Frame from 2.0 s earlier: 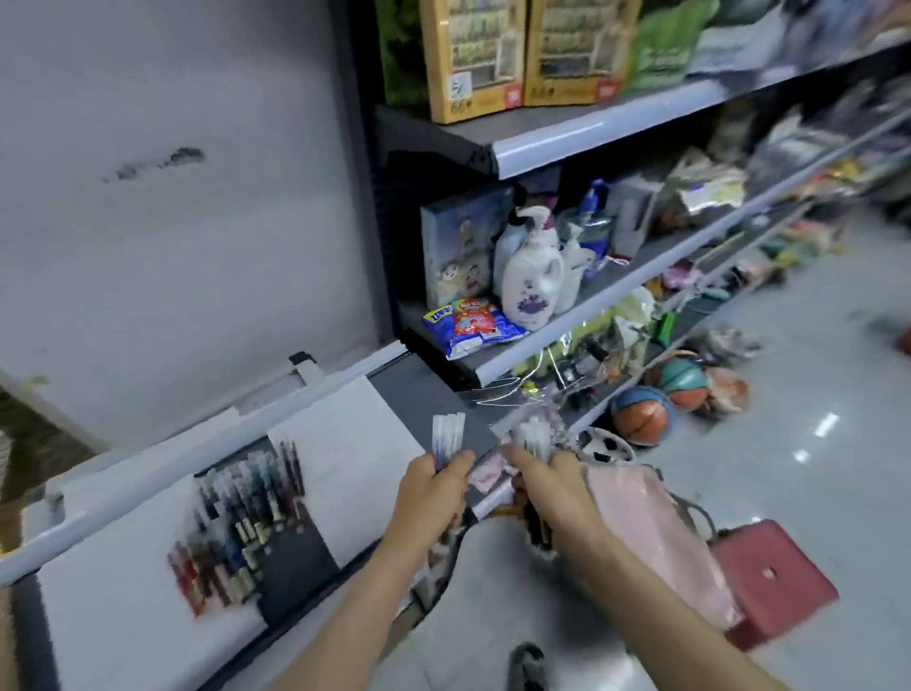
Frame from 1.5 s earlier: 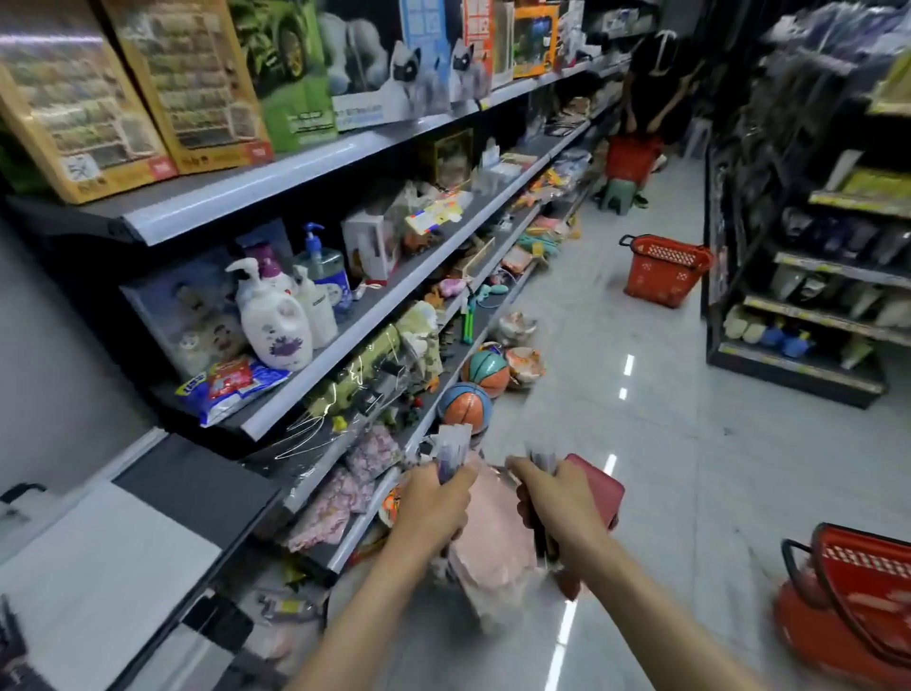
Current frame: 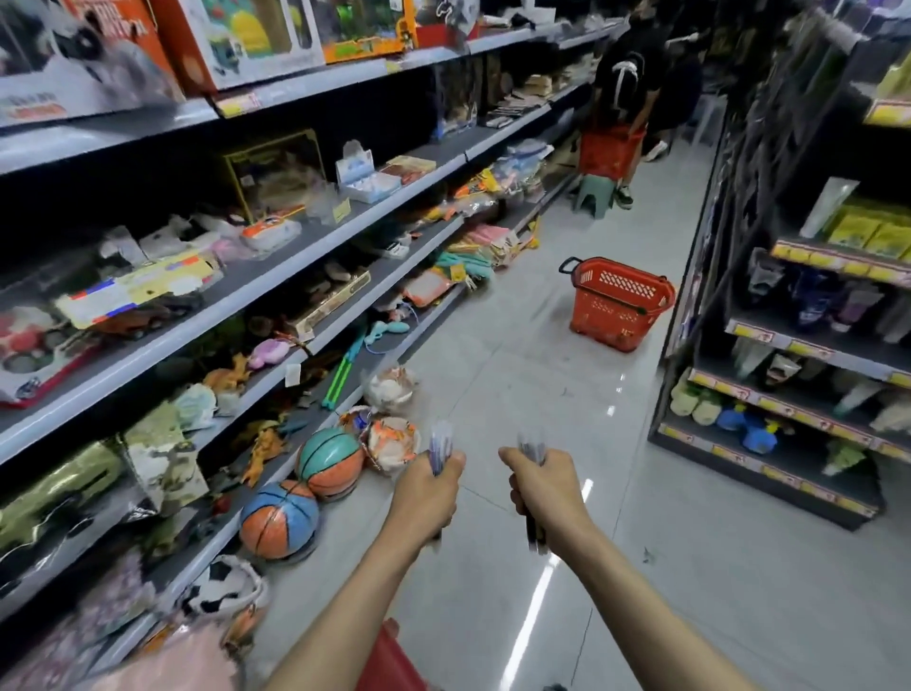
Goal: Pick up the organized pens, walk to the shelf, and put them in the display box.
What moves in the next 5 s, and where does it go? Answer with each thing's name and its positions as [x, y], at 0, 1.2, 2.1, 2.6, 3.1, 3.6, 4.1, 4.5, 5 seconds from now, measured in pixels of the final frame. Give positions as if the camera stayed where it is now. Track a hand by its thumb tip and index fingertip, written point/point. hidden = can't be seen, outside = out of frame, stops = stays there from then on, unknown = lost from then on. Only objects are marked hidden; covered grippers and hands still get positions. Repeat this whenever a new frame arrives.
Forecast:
bunch of blue pens with clear caps: [438, 473] [394, 232] [343, 196] [303, 188] [306, 184] [315, 191] stops
bunch of black pens with clear caps: [534, 487] [436, 237] [364, 192] [337, 179] [335, 178] [331, 184] [333, 185] stops
left hand: [458, 455]/[445, 478] [405, 223]/[405, 231] [347, 190]/[355, 191] [303, 180]/[308, 182] [303, 177]/[315, 178] [312, 180]/[321, 189] [319, 177]/[314, 176] stops
right hand: [504, 455]/[524, 471] [418, 218]/[426, 218] [353, 176]/[359, 176] [327, 164]/[334, 160] [323, 160]/[329, 165] [323, 173]/[331, 174] [322, 173]/[326, 166] [322, 173]/[323, 165] [326, 180]/[326, 178]

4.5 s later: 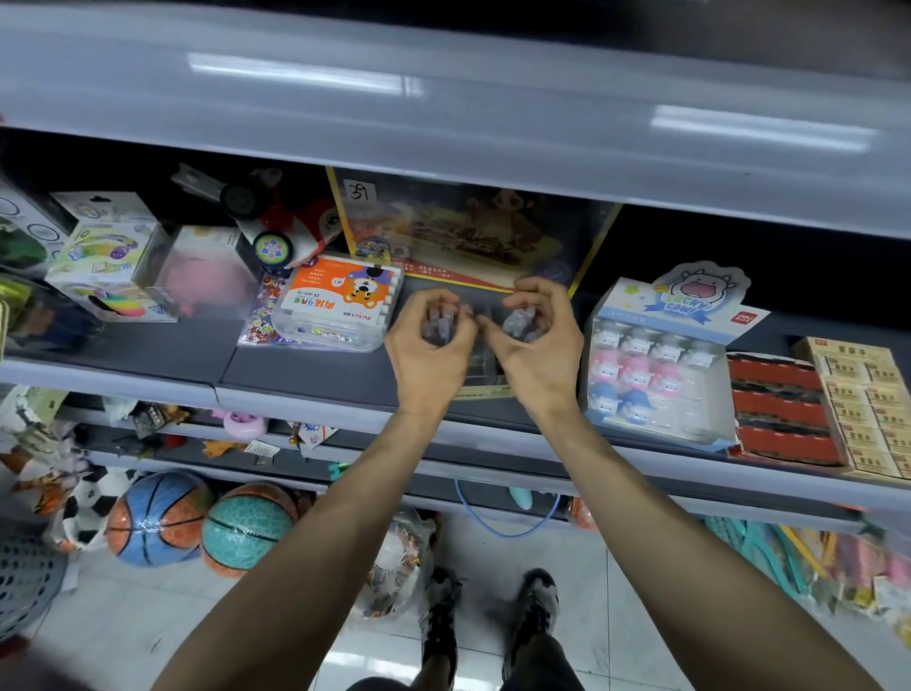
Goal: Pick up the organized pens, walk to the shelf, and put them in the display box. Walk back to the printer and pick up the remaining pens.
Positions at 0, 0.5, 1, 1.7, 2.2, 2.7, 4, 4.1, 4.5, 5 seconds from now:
bunch of blue pens with clear caps: [441, 328] [434, 327] [443, 337] [443, 361] [443, 361] hidden hidden hidden hidden hidden
bunch of black pens with clear caps: [520, 325] [519, 325] [517, 336] [512, 347] [512, 347] hidden hidden hidden hidden hidden
left hand: [463, 312]/[457, 306] [452, 315]/[459, 314] [431, 337]/[438, 308] [365, 508]/[355, 499] outside outside unknown
right hand: [476, 311]/[516, 287] [495, 319]/[499, 314] [513, 341]/[509, 314] [452, 470]/[458, 445] outside outside unknown

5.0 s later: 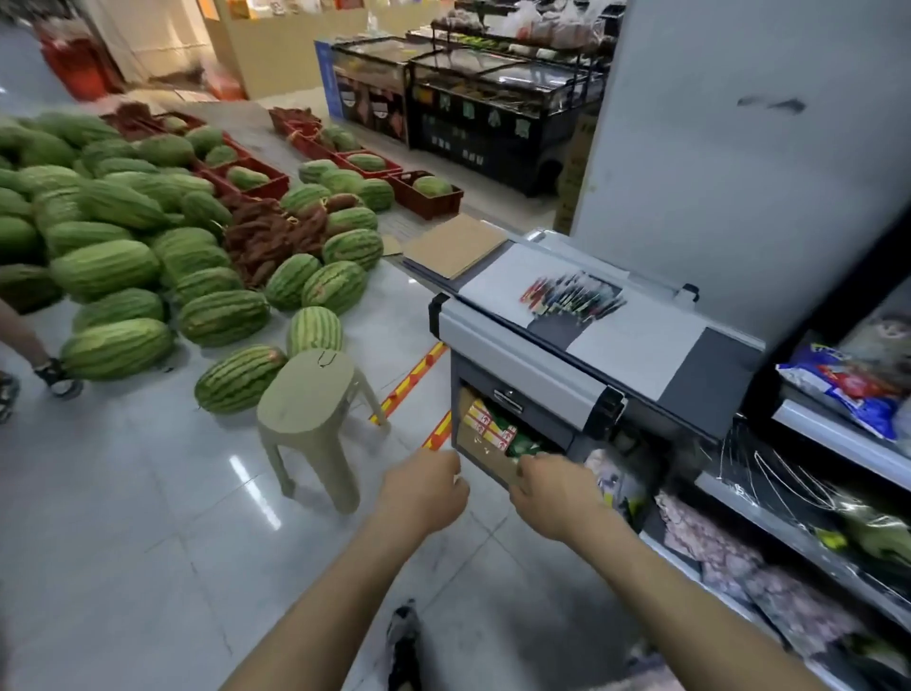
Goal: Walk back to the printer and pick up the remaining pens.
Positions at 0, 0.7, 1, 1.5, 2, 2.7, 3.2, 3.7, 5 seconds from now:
bunch of mostly red pens: [539, 295] [539, 295] [539, 295] [539, 295] [541, 288] [542, 290] [543, 290] [539, 281] [518, 258]
bunch of dark pens with clear caps: [605, 303] [605, 303] [605, 303] [605, 303] [595, 307] [590, 318] [598, 312] [617, 305] [558, 233]
left hand: [462, 472]/[455, 473] [497, 317]/[493, 321] [519, 289]/[512, 285] [545, 287]/[528, 279] [544, 292]/[534, 282] [541, 286]/[534, 284] [537, 288]/[533, 288] [538, 277]/[535, 279] [532, 245]/[526, 252]
right hand: [516, 483]/[527, 479] [551, 343]/[561, 347] [586, 306]/[595, 315] [599, 292]/[609, 304] [590, 307]/[611, 311] [601, 307]/[612, 316] [597, 306]/[604, 316] [610, 307]/[614, 309] [541, 227]/[542, 233]

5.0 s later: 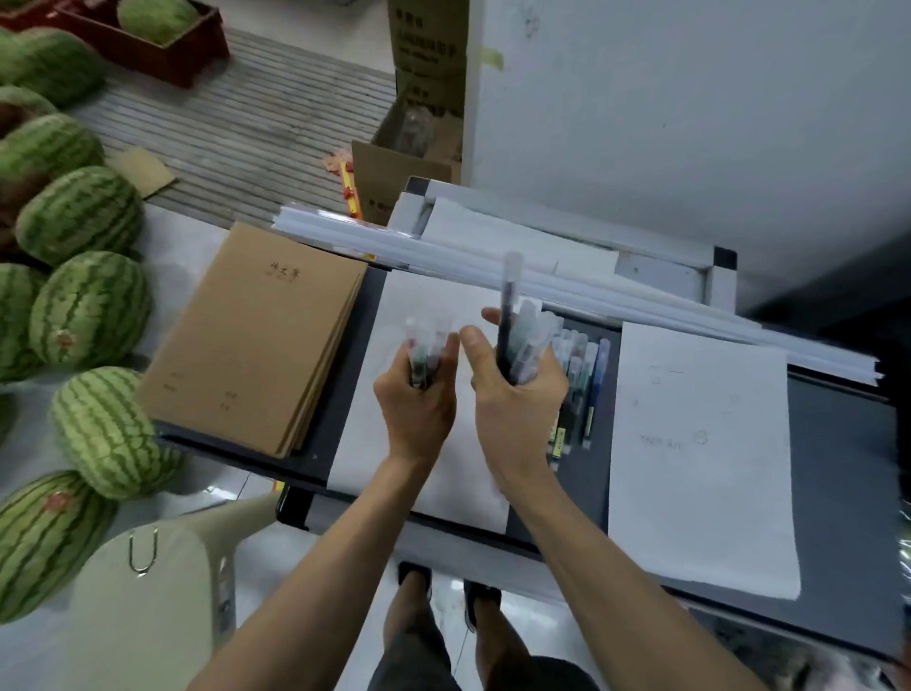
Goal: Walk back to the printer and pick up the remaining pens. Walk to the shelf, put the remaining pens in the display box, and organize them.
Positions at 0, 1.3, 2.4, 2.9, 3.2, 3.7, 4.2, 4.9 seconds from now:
bunch of mostly red pens: [423, 359] [405, 376] [334, 416] [392, 528] outside outside outside outside
bunch of dark pens with clear caps: [520, 339] [463, 371] [423, 414] outside outside hidden hidden hidden
left hand: [447, 336]/[443, 366] [409, 359]/[393, 384] [353, 405]/[345, 449] [425, 622]/[380, 670] outside outside unknown
right hand: [470, 330]/[476, 343] [428, 348]/[438, 374] [356, 380]/[386, 415] [465, 652]/outside outside unknown

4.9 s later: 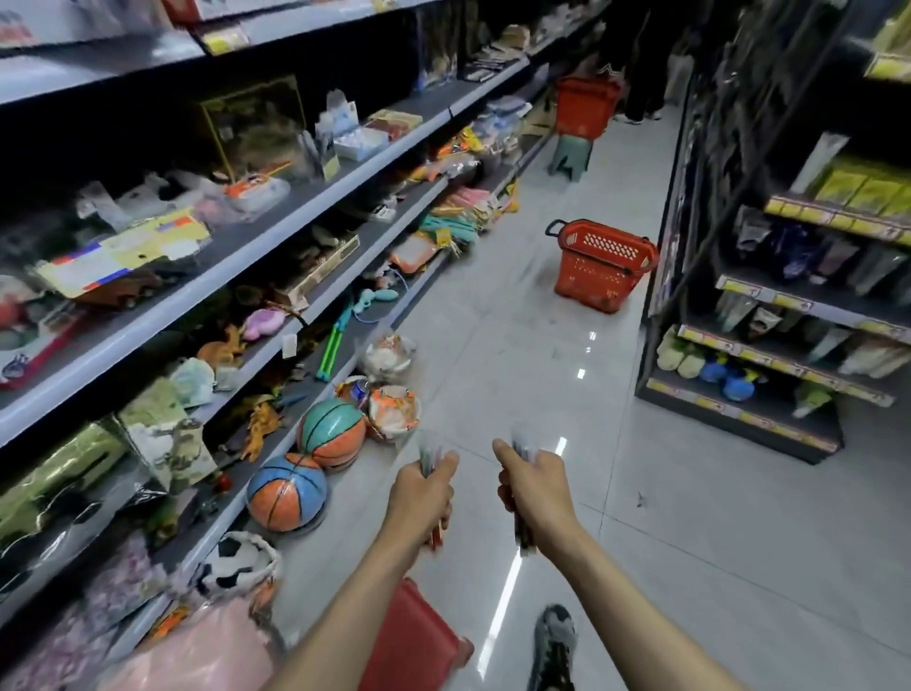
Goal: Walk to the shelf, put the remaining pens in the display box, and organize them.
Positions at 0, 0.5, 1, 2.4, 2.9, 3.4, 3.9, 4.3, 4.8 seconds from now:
bunch of mostly red pens: [431, 492] [480, 329] [432, 213] [322, 136] [319, 148] [311, 149] [288, 144] [277, 131] [285, 127]
bunch of dark pens with clear caps: [522, 492] [524, 330] [460, 224] [341, 144] [317, 136] stops
left hand: [453, 454]/[445, 483] [483, 319]/[479, 328] [440, 207]/[437, 220] [311, 147]/[320, 149] [308, 164]/[315, 161] [302, 165]/[309, 164] [272, 153]/[280, 155] [260, 132]/[270, 136] [287, 129]/[296, 138]
right hand: [498, 448]/[520, 470] [503, 295]/[526, 297] [444, 196]/[453, 196] [330, 118]/[337, 120] [306, 108]/[313, 116] [299, 114]/[315, 119] [312, 120]/[318, 124] [327, 120]/[331, 121] [329, 122]/[333, 124]

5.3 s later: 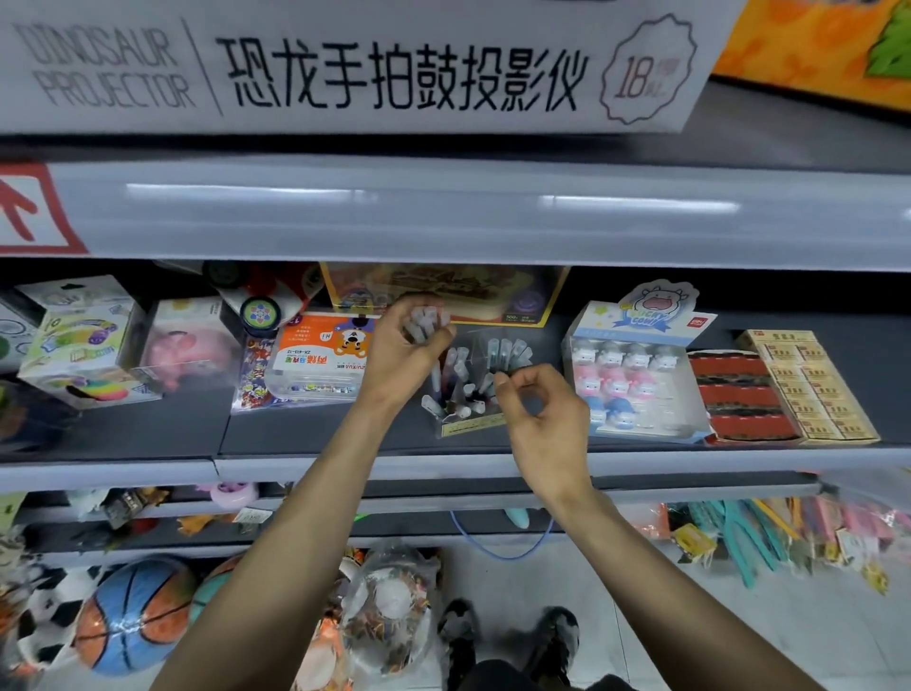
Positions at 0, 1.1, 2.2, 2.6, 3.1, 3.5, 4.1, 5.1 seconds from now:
bunch of mostly red pens: [426, 328] [484, 393] hidden hidden hidden hidden hidden hidden
left hand: [449, 331]/[438, 315] outside unknown
right hand: [503, 375]/[507, 392] [435, 654]/[423, 599] unknown

